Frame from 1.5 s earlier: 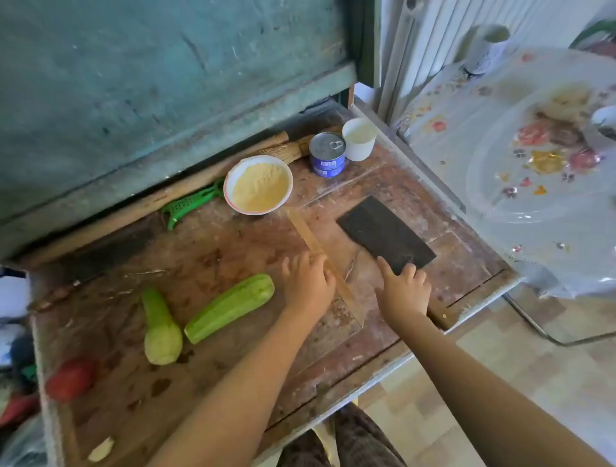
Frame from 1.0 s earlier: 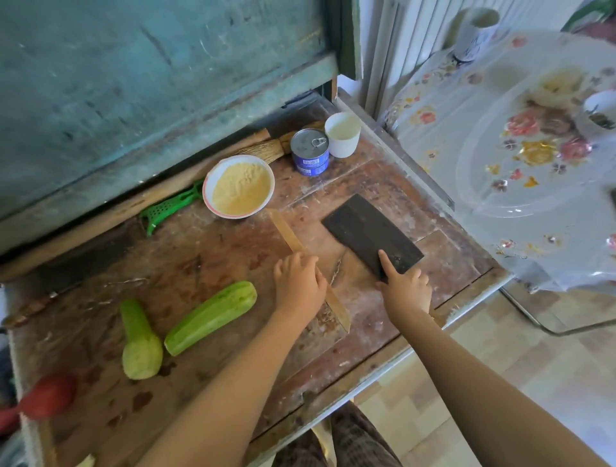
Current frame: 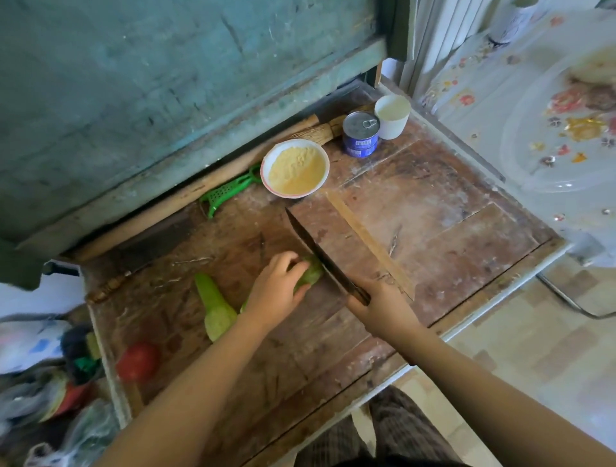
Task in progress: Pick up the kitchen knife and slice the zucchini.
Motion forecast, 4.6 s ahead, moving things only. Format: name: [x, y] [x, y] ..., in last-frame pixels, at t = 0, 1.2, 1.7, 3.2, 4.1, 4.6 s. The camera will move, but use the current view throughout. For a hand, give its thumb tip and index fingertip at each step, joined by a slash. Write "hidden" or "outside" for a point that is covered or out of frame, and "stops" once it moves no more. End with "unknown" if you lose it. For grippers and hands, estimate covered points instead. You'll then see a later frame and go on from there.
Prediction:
dark-bladed kitchen cleaver: [329, 264] [321, 248] [319, 246] [316, 247] [319, 251] [316, 252]
left hand: [304, 291]/[303, 270] [311, 282]/[313, 256] stops
right hand: [347, 292]/[337, 271] [343, 283]/[336, 279] [341, 283]/[334, 281] [336, 278]/[328, 270] [344, 290]/[336, 286] [341, 289]/[332, 278]

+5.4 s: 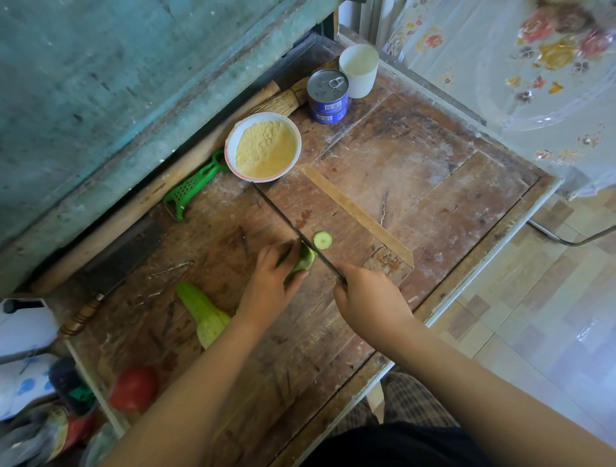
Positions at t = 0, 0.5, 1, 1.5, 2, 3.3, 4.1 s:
left hand: [305, 270]/[297, 241] [305, 270]/[297, 243] [304, 268]/[296, 239] [303, 268]/[294, 242] [303, 267]/[292, 241] [302, 254]/[287, 246] [300, 252]/[278, 254]
right hand: [340, 275]/[330, 271] [338, 275]/[326, 261] [338, 270]/[340, 282] [339, 280]/[325, 260] [338, 277]/[327, 266] [338, 271]/[339, 286] [334, 267]/[332, 280]

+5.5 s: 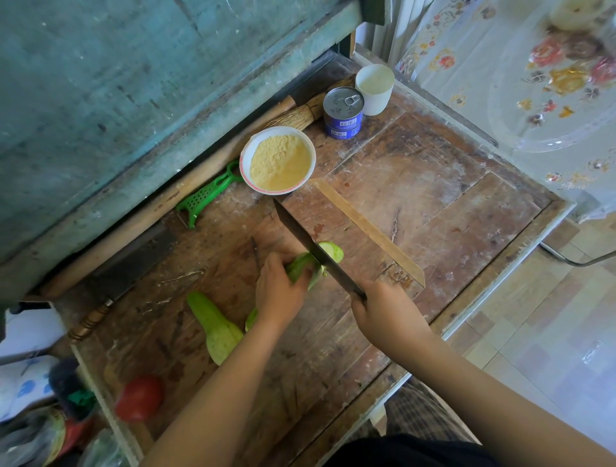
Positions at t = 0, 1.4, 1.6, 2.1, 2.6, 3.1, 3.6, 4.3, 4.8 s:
dark-bladed kitchen cleaver: [320, 253] [312, 249] [316, 247] [314, 251] [310, 249] [306, 247] stops
right hand: [353, 289]/[353, 302] [342, 279]/[346, 294] [346, 280]/[347, 295] [348, 286]/[350, 303] [344, 278]/[347, 297] [338, 279]/[344, 295] [344, 280]/[349, 299] [340, 281]/[346, 300] [335, 278]/[339, 294]

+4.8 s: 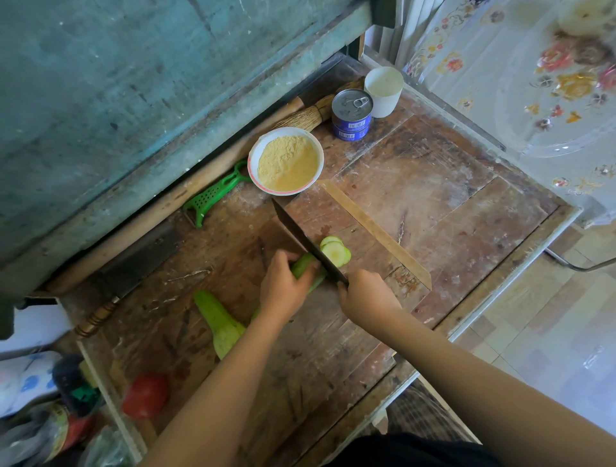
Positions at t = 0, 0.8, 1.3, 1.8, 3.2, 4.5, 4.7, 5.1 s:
right hand: [342, 280]/[346, 295] [351, 287]/[357, 307] [350, 285]/[355, 307] [349, 287]/[353, 301] [353, 289]/[358, 308] [349, 286]/[357, 307] [346, 285]/[351, 305] [343, 284]/[351, 304]

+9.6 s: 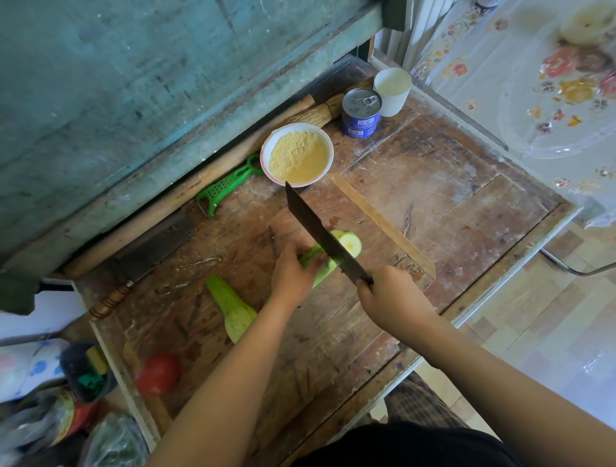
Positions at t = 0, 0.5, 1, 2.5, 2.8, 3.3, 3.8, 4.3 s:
right hand: [360, 277]/[364, 297] [357, 276]/[363, 296] [352, 273]/[360, 292] [356, 274]/[366, 296] [354, 272]/[363, 294] [348, 273]/[356, 291] [356, 273]/[366, 294] [355, 276]/[364, 297]

